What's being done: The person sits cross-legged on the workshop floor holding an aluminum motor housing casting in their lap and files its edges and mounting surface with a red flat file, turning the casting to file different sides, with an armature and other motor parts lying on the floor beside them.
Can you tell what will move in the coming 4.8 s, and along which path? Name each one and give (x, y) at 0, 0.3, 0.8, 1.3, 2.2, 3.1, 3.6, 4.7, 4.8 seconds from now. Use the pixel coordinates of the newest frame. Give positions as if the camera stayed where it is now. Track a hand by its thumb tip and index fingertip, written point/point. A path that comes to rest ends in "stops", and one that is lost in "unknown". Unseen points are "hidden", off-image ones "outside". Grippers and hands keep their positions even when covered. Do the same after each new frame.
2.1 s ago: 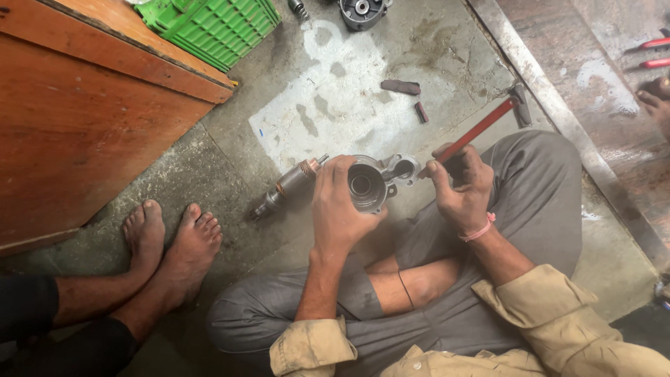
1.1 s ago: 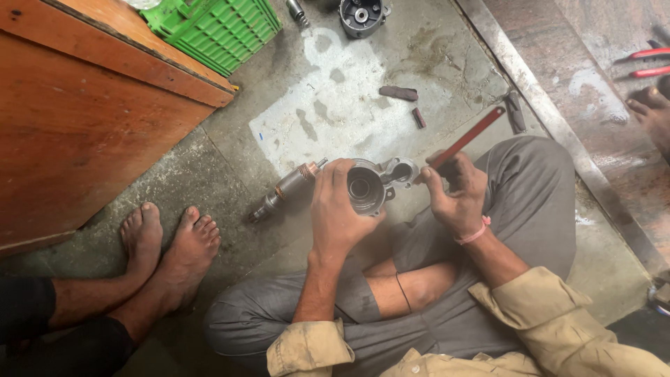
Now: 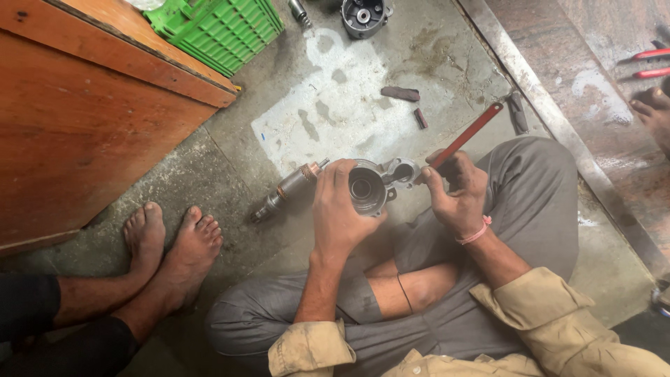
red flat file blade: (461, 141) (461, 143) (469, 145) (466, 144) (465, 130) (419, 102) (420, 107) (449, 151) (468, 149)
right hand: (426, 167)/(432, 158) (425, 166)/(431, 158) (430, 167)/(436, 160) (430, 167)/(435, 157) (432, 156)/(434, 149) (409, 146)/(410, 138) (408, 151)/(407, 144) (426, 179)/(427, 171) (438, 175)/(437, 167)

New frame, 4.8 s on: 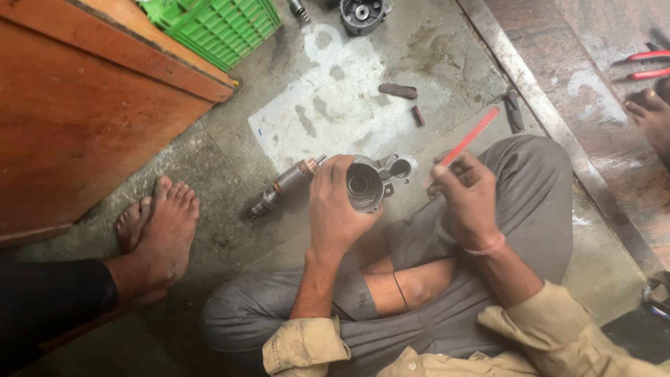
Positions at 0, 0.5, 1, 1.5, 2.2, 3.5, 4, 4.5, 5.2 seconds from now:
aluminum motor housing: (372, 180) (371, 175) (371, 175) (390, 161) (394, 158) (382, 168) (373, 171) stops
red flat file blade: (464, 145) (443, 185) (466, 158) (476, 117) (471, 114) (482, 109) (456, 121) (454, 124) (438, 117)
left hand: (381, 200)/(354, 155) (408, 219)/(418, 207) (411, 215)/(407, 213) (420, 176)/(406, 138) (424, 160)/(406, 138) (406, 189)/(370, 127) (385, 179)/(378, 149) stops
right hand: (434, 170)/(434, 162) (434, 201)/(428, 195) (448, 175)/(446, 169) (449, 138)/(452, 131) (447, 138)/(449, 131) (450, 135)/(456, 128) (409, 145)/(418, 139) (407, 145)/(414, 141) (400, 148)/(404, 142)

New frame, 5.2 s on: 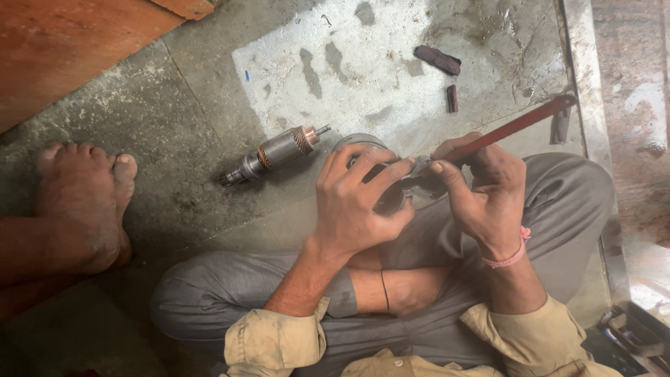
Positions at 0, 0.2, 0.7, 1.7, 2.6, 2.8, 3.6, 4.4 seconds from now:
red flat file blade: (496, 135) (490, 131) (502, 124) (515, 129) (505, 142) (504, 140) (499, 143) (510, 139)
left hand: (404, 197)/(410, 163) (406, 198)/(412, 164) (403, 198)/(409, 165) (399, 199)/(399, 151) stops
right hand: (433, 161)/(440, 154) (433, 167)/(437, 157) (439, 159)/(446, 148) (483, 143)/(474, 147) (451, 161)/(461, 147) (451, 157)/(461, 147) (448, 160)/(463, 148) (447, 154)/(462, 145)

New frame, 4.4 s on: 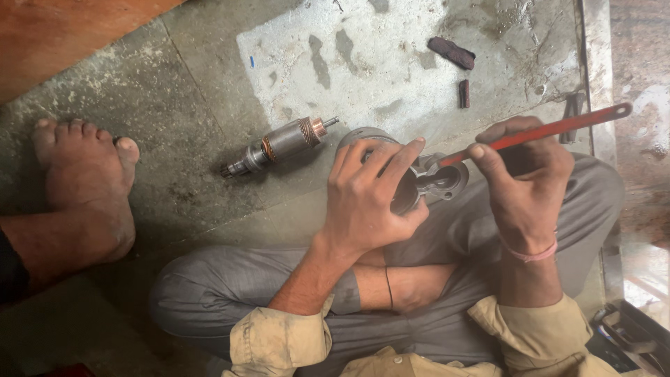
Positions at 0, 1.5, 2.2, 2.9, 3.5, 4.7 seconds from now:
red flat file blade: (534, 135) (504, 143) (519, 135) (529, 134) (520, 143) (519, 148)
left hand: (416, 195)/(421, 140) (416, 198)/(422, 126) stops

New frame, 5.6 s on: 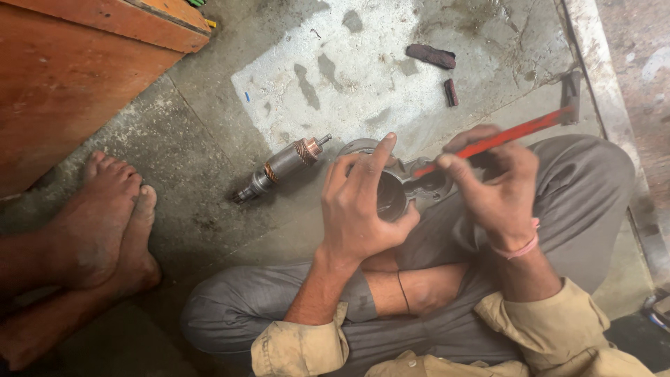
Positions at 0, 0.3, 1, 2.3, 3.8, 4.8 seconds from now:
red flat file blade: (494, 141) (495, 144) (499, 148) (516, 143) (536, 167) (513, 215)
right hand: (444, 157)/(456, 147) (443, 161)/(454, 151) (450, 161)/(460, 156) (458, 154)/(471, 152) (479, 163)/(495, 161) (471, 186)/(489, 195)

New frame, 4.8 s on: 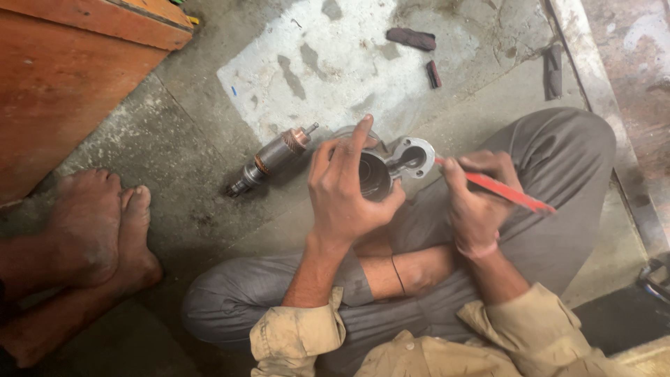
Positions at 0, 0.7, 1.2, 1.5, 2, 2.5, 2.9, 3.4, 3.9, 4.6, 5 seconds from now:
red flat file blade: (494, 186) (479, 191) (487, 200) (481, 201) (489, 203) (474, 197) (478, 195) (491, 198) (479, 191) (490, 192) (486, 194)
right hand: (453, 161)/(470, 169) (435, 183)/(453, 183) (441, 179)/(458, 187) (438, 181)/(453, 187) (443, 178)/(458, 184) (433, 179)/(450, 182) (438, 179)/(456, 182) (444, 175)/(459, 183) (436, 175)/(454, 177) (443, 180)/(461, 183) (439, 178)/(456, 179)

